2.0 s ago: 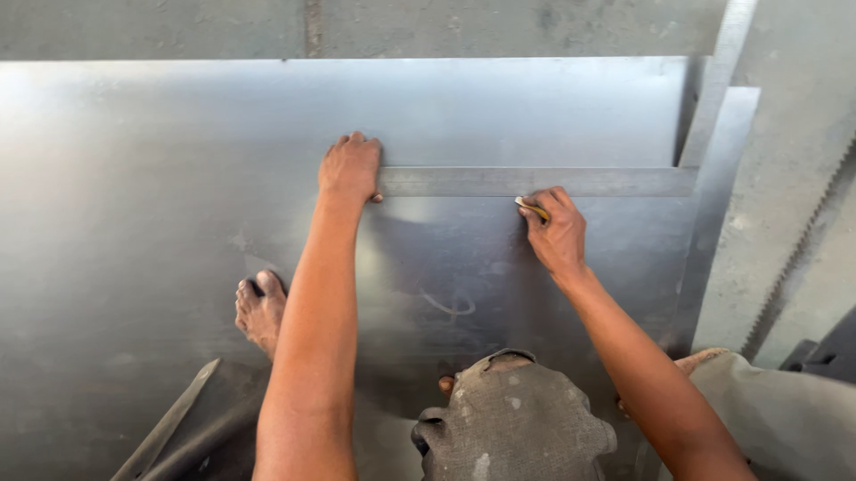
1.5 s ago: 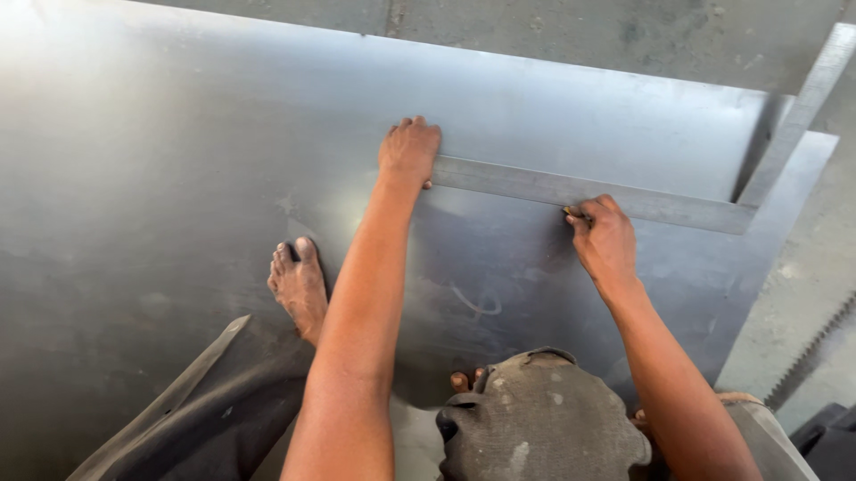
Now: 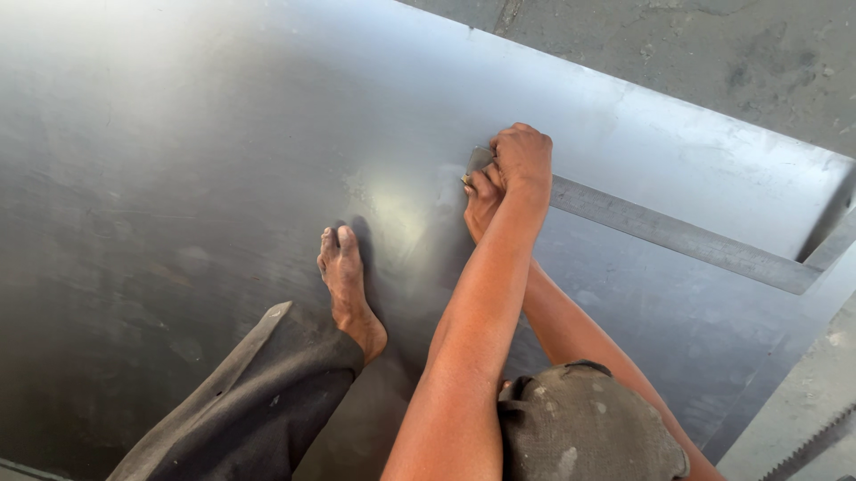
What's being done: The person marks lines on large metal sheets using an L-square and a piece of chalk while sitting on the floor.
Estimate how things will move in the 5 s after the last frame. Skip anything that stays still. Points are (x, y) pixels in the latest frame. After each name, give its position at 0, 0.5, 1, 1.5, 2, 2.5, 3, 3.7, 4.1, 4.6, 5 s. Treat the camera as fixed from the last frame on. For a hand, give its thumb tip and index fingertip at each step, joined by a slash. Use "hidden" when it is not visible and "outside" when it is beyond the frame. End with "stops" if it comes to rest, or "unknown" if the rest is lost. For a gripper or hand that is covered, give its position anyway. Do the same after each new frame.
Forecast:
steel L-square: (675, 235) (675, 236) (668, 239) (664, 237) (666, 239) (494, 185) (495, 193) (507, 187) stops
yellowish chalk piece: (468, 180) (480, 210) (637, 254) (629, 250) hidden hidden hidden hidden (465, 225) (466, 220) (467, 215)
left hand: (518, 161)/(514, 146) (519, 154)/(521, 156) (488, 162)/(494, 161) (481, 169)/(489, 162) (491, 156)/(493, 155) (307, 146)/(295, 98) (325, 156)/(315, 118) (344, 151)/(344, 112) (342, 152)/(339, 114) (329, 147)/(319, 102) (330, 147)/(327, 105)
right hand: (461, 166)/(464, 152) (477, 225)/(481, 202) (628, 250)/(636, 243) (619, 250)/(625, 243) (571, 321)/(572, 314) (569, 246)/(568, 245) (561, 241)/(562, 241) (567, 236)/(571, 235) (468, 230)/(470, 223) (577, 229)/(591, 225) (578, 231)/(579, 230)

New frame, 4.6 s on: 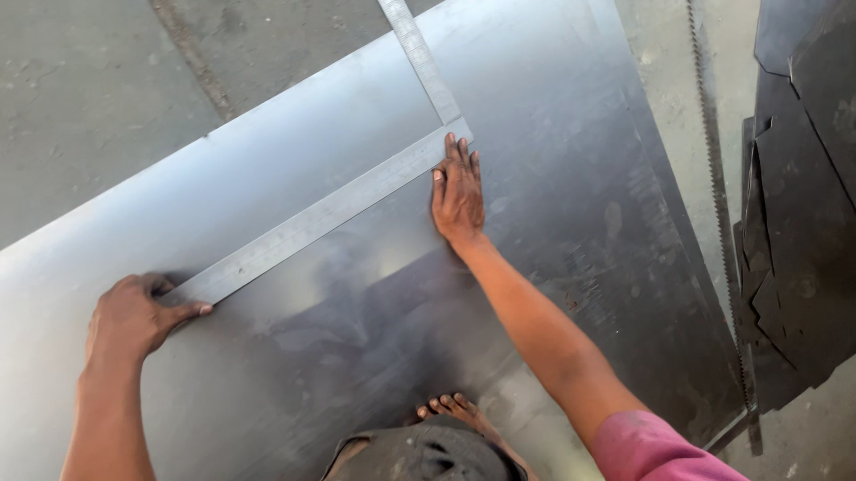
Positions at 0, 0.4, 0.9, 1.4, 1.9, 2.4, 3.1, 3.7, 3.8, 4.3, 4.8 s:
yellowish chalk piece: (365, 244) (361, 240) (356, 236) (349, 230) hidden hidden hidden (334, 235) stops
left hand: (212, 312)/(165, 292) (215, 311)/(176, 286) (223, 307)/(183, 288) (226, 306)/(188, 287) (225, 304)/(186, 288) (216, 308)/(179, 286) (197, 313)/(155, 288) (203, 312)/(162, 291) stops
right hand: (438, 165)/(443, 153) (440, 166)/(440, 164) (352, 241)/(349, 231) (343, 237)/(341, 227) (383, 289)/(379, 280) (421, 173)/(426, 172) (424, 176)/(425, 169) (329, 242)/(327, 231) (327, 242)/(326, 231) (342, 247)/(343, 245) (331, 242)/(331, 235)

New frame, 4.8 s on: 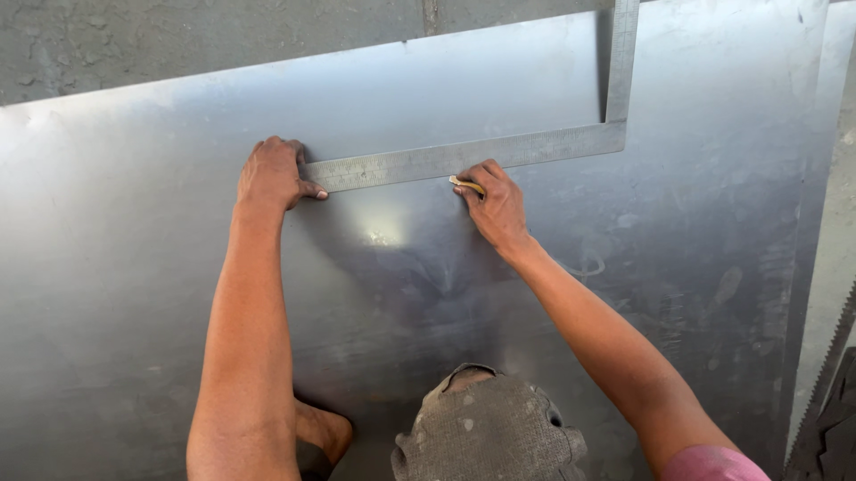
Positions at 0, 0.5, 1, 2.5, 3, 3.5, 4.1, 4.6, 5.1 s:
steel L-square: (495, 154) (492, 152) (332, 188) (342, 188) (348, 187) (343, 189) (349, 186) (348, 188) (331, 186)
yellowish chalk piece: (467, 184) (436, 252) hidden hidden (294, 226) (303, 219) (308, 224) (210, 246) (85, 274)
left hand: (324, 201)/(301, 168) (322, 193)/(304, 155) (148, 241)/(103, 208) (163, 237)/(144, 201) (167, 239)/(142, 209) (167, 240)/(145, 212) (168, 238)/(149, 206) (168, 236)/(151, 203) (165, 194)/(170, 192)
right hand: (458, 187)/(462, 181) (438, 251)/(440, 244) (412, 198)/(430, 171) (402, 195)/(411, 187) (296, 229)/(295, 221) (297, 224)/(300, 217) (302, 232)/(305, 226) (305, 262)/(305, 257) (73, 284)/(72, 265)

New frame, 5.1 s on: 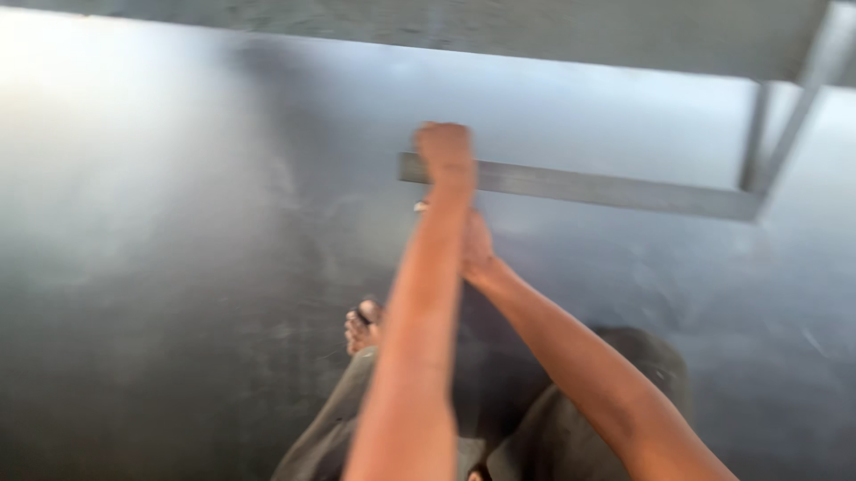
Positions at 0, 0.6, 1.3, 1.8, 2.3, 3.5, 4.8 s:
steel L-square: (618, 191) (612, 190) (602, 195) (598, 195) (594, 195) (592, 194) (603, 193)
yellowish chalk piece: (421, 206) (399, 187) (556, 229) (621, 225) (618, 220) (625, 224) hidden
left hand: (448, 153)/(451, 152) (462, 159)/(457, 151) (437, 148)/(440, 151) (424, 182)/(418, 165) (421, 184)/(412, 164) (429, 194)/(416, 163) (423, 183)/(411, 149)
right hand: (411, 211)/(411, 195) (378, 177)/(384, 168) (549, 228)/(548, 223) (615, 226)/(620, 217) (609, 223)/(613, 214) (617, 225)/(622, 218) (669, 231)/(675, 228)

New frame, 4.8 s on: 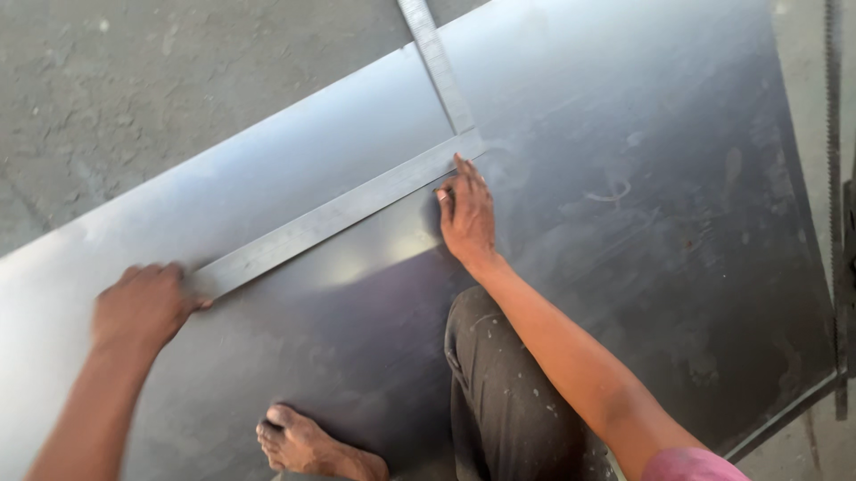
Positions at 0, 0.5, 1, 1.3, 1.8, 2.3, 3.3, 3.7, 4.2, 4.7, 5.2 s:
right hand: (438, 193)/(442, 186) (435, 205)/(436, 207) (434, 204)/(437, 204) (429, 201)/(432, 193) (376, 225)/(374, 218) (388, 229)/(389, 230) (396, 284)/(398, 281) (401, 226)/(406, 223) (394, 221)/(396, 218) (350, 239)/(357, 239) (350, 242)/(351, 241)

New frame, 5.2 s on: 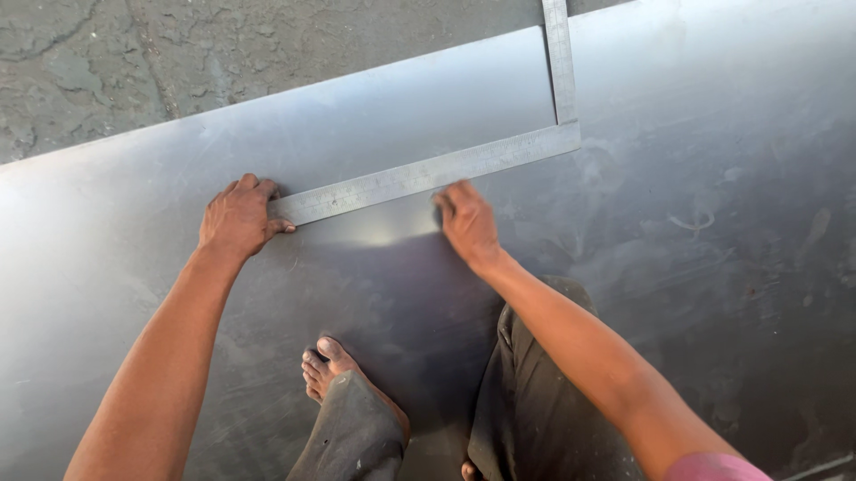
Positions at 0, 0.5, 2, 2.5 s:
steel L-square: (452, 167) (395, 187) (364, 200) (357, 201)
yellowish chalk piece: hidden hidden (340, 239) (314, 240)
left hand: (293, 232)/(277, 196) (225, 249)/(211, 203) (212, 264)/(182, 234) (218, 263)/(191, 234)
right hand: (436, 203)/(437, 202) (469, 199)/(476, 193) (333, 242)/(329, 231) (304, 239)/(305, 234)

